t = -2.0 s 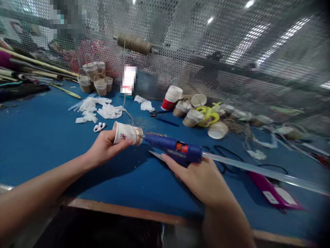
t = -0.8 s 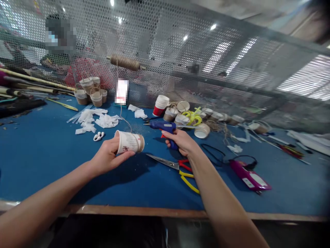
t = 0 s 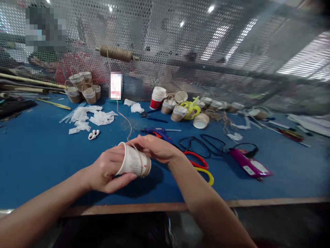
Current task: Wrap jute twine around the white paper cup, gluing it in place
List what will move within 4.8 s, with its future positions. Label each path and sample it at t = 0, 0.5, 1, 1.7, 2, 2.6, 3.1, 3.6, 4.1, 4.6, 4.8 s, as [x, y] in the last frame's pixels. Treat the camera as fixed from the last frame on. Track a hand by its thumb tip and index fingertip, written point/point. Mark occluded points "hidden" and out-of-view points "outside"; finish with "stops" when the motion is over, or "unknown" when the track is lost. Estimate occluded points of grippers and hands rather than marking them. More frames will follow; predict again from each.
white paper cup with twine wrapping: [135, 161] [129, 153] [128, 153] [129, 155] [129, 156] [127, 154] [119, 139] [121, 140] [124, 141] [124, 140] [126, 138]
jute twine strand: [129, 138] [148, 135] [147, 137] [143, 138] [140, 138] [135, 136] [123, 125] [124, 126] [122, 124] [123, 122] [125, 121]
left hand: [133, 174]/[137, 179] [132, 148]/[130, 158] [133, 148]/[133, 157] [130, 154]/[126, 166] [129, 154]/[122, 169] [127, 149]/[125, 160] [122, 129]/[121, 136] [122, 135]/[123, 139] [124, 146]/[129, 148] [126, 149]/[130, 152] [128, 148]/[131, 141]
right hand: [134, 136]/[124, 150] [145, 128]/[145, 128] [144, 128]/[144, 130] [137, 133]/[139, 136] [134, 136]/[136, 140] [129, 141]/[132, 144] [137, 132]/[138, 136] [130, 144]/[135, 142] [136, 140]/[139, 139] stops

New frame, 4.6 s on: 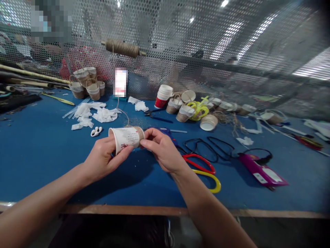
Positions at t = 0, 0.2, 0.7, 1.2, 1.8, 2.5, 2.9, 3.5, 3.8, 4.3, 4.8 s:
white paper cup with twine wrapping: [127, 139] [130, 137] [122, 138] [127, 145] [124, 146] [122, 140] [123, 137] [122, 134] stops
blue hot glue gun: [166, 133] [166, 133] [166, 133] [166, 133] [165, 128] [165, 126] [167, 128] [164, 138] [163, 139] [162, 142] [162, 142]
jute twine strand: [127, 120] [129, 119] [127, 120] [126, 127] [122, 127] [117, 123] [117, 121] stops
left hand: [129, 149]/[133, 151] [131, 147]/[135, 141] [125, 133]/[126, 133] [132, 143]/[131, 146] [128, 140]/[127, 144] [125, 134]/[124, 140] [127, 139]/[121, 146] [126, 135]/[120, 143] [126, 135]/[121, 143] [124, 134]/[119, 143] [125, 132]/[124, 138]
right hand: [140, 141]/[145, 139] [140, 140]/[145, 140] [136, 149]/[141, 146] [143, 140]/[127, 139] [146, 131]/[143, 129] [164, 133]/[166, 131] [155, 135]/[155, 136] [151, 147]/[163, 156] [151, 147]/[159, 153] [152, 151]/[164, 161] [153, 153]/[158, 161]

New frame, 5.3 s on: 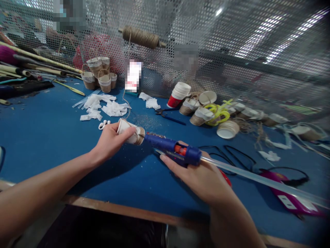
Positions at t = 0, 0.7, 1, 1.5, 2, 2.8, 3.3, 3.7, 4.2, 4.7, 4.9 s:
left hand: [135, 128]/[134, 133] [135, 128]/[133, 132] [134, 128]/[133, 132] [135, 128]/[133, 134] [135, 128]/[134, 133] [135, 128]/[134, 133] [134, 128]/[134, 133] [135, 129]/[133, 135] [135, 131]/[128, 140] [135, 135]/[128, 144] [135, 136]/[128, 146]
right hand: [163, 154]/[164, 154] [163, 155]/[169, 160] [163, 153]/[170, 157] [162, 155]/[170, 161] [162, 155]/[170, 160] [162, 156]/[170, 161] [162, 156]/[173, 164] [164, 155]/[170, 159] [167, 152]/[166, 154] stops

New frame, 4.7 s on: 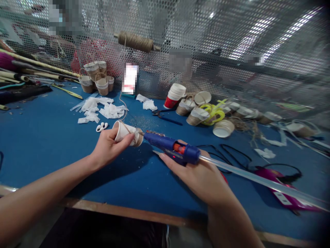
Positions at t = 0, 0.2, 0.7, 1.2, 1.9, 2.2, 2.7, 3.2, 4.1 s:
white paper cup with twine wrapping: [128, 134] [129, 135] [129, 134] [127, 132] [128, 132] [129, 133] [132, 138] [132, 142] hidden
blue hot glue gun: [175, 148] [175, 148] [175, 148] [169, 151] [173, 150] [176, 148] [180, 138] [169, 126] [166, 132]
jute twine strand: [124, 117] [124, 117] [124, 117] [124, 117] [124, 117] [124, 117] [124, 117] [124, 117] [134, 130]
left hand: [132, 136]/[125, 145] [132, 137]/[125, 147] [132, 135]/[126, 144] [131, 130]/[128, 137] [131, 132]/[125, 141] [131, 136]/[125, 145] [134, 143]/[133, 150] [134, 147]/[130, 152] unknown
right hand: [163, 150]/[162, 154] [164, 150]/[163, 154] [163, 151]/[167, 157] [159, 157]/[166, 163] [162, 155]/[163, 159] [165, 150]/[162, 155] [166, 147]/[167, 151] [167, 126]/[168, 136] [141, 141]/[142, 143]

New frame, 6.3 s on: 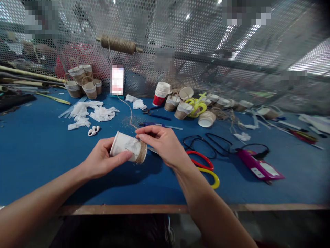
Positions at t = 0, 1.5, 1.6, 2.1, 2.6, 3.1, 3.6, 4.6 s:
white paper cup with twine wrapping: [129, 148] [122, 138] [122, 138] [121, 137] [122, 137] [121, 137] [122, 137] [127, 132]
jute twine strand: [137, 129] [122, 121] [123, 121] [123, 120] [123, 119] [123, 120] [123, 120] [128, 113]
left hand: [132, 154]/[133, 147] [125, 133]/[124, 132] [125, 134]/[125, 133] [125, 134]/[125, 133] [125, 135]/[125, 133] [124, 133]/[123, 132] [125, 134]/[125, 132] [128, 145]/[133, 142]
right hand: [138, 134]/[135, 131] [135, 141]/[137, 142] [135, 142]/[137, 142] [135, 142]/[137, 142] [135, 141]/[138, 142] [134, 142]/[137, 142] [135, 141]/[139, 142] [144, 127]/[141, 125]

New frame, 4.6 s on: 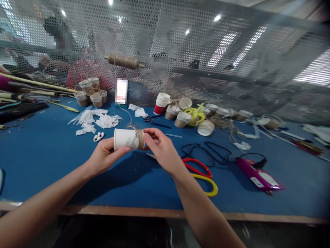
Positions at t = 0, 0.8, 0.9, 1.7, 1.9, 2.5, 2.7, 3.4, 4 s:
white paper cup with twine wrapping: [129, 139] [127, 148] [128, 150] [123, 146] [123, 146] [121, 141] stops
blue hot glue gun: [161, 134] [161, 134] [161, 134] [157, 136] [164, 121] [160, 143] [158, 145] [157, 149] [158, 150]
jute twine strand: [130, 122] [125, 130] [125, 131] [112, 128] [112, 127] [110, 124] stops
left hand: [130, 150]/[134, 148] [129, 142]/[128, 151] [130, 144]/[127, 155] [125, 140]/[123, 149] [124, 139]/[123, 150] [123, 136]/[119, 149] [124, 138]/[118, 152] [123, 135]/[120, 147] [123, 136]/[119, 149]
right hand: [144, 134]/[142, 133] [140, 138]/[132, 139] [137, 140]/[128, 141] [160, 142]/[161, 142] [164, 132]/[164, 130] [151, 150]/[154, 157] [151, 155]/[151, 161] [152, 154]/[152, 161] [153, 154]/[156, 160]

